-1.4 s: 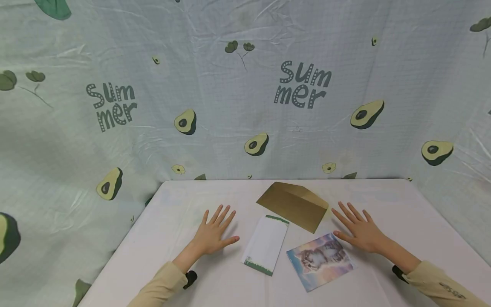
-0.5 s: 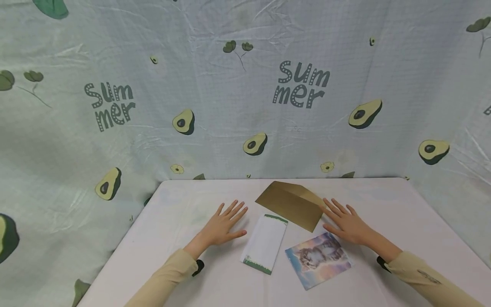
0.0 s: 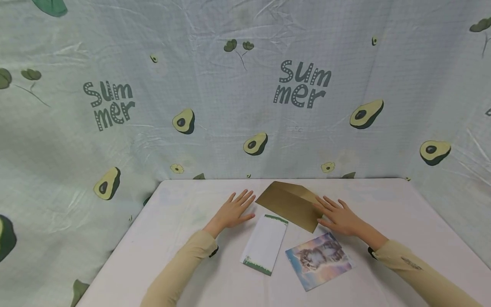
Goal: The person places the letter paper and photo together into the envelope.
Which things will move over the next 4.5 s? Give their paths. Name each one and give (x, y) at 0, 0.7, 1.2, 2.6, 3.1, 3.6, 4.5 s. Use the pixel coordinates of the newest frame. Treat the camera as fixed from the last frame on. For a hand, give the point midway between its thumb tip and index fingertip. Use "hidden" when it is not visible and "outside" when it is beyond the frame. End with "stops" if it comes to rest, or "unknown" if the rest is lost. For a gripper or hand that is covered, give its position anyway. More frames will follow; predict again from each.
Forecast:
left hand: (252, 205) (266, 195) unknown

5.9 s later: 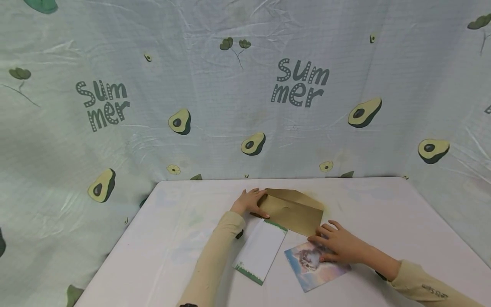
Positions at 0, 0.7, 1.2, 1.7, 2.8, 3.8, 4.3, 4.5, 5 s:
pastel cat photo: (318, 262) (318, 262) (324, 258) (330, 240) (314, 197) (312, 196) (302, 196) (298, 195) (292, 196)
right hand: (310, 249) (313, 249) (321, 236) (334, 214) (329, 186) (323, 182) (313, 185) (311, 184) (305, 188)

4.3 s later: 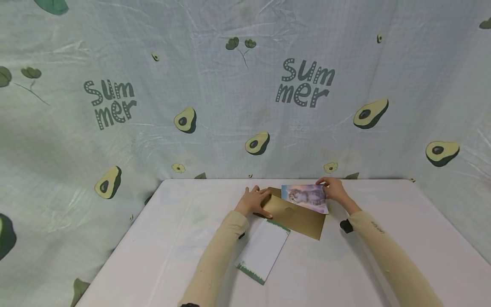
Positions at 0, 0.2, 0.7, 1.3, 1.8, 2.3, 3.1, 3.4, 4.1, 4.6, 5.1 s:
pastel cat photo: (305, 197) (301, 195) (296, 197) (298, 200) (298, 202) (296, 201) (295, 201) (292, 201) stops
right hand: (317, 186) (315, 185) (308, 189) (311, 195) (311, 201) (308, 203) (299, 201) (298, 202) (299, 206) stops

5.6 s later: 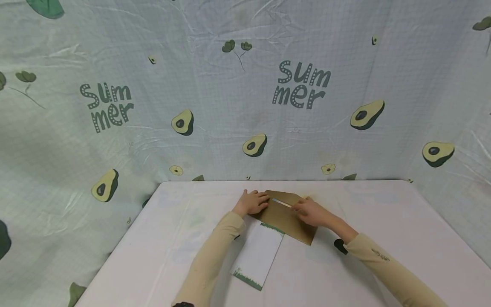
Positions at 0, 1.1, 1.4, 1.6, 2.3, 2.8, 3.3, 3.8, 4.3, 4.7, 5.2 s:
white letter paper with green borders: (258, 256) (258, 256) (258, 256) (256, 260) (257, 264) (264, 263) (269, 255) (280, 236) (296, 223) (302, 219) (306, 220)
right hand: (291, 212) (253, 237) (252, 242) (252, 244) (259, 248) (265, 246) (275, 239) (286, 227) (299, 212) (308, 208) (317, 210)

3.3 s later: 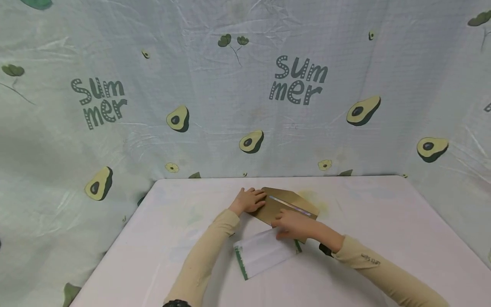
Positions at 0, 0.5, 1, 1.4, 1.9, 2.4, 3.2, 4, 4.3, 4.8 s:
white letter paper with green borders: (267, 252) (278, 233) (293, 220) (299, 216) (304, 216) (307, 213) (315, 200) (314, 200) (308, 200) (297, 199)
right hand: (272, 235) (283, 224) (296, 208) (306, 205) (314, 206) (318, 198) (331, 190) (329, 189) (323, 190) (312, 191)

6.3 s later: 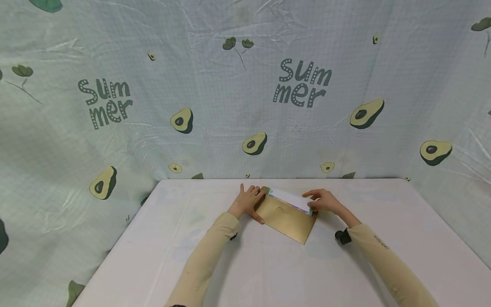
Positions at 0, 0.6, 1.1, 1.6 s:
right hand: (302, 200) (298, 205) (296, 208) (295, 209)

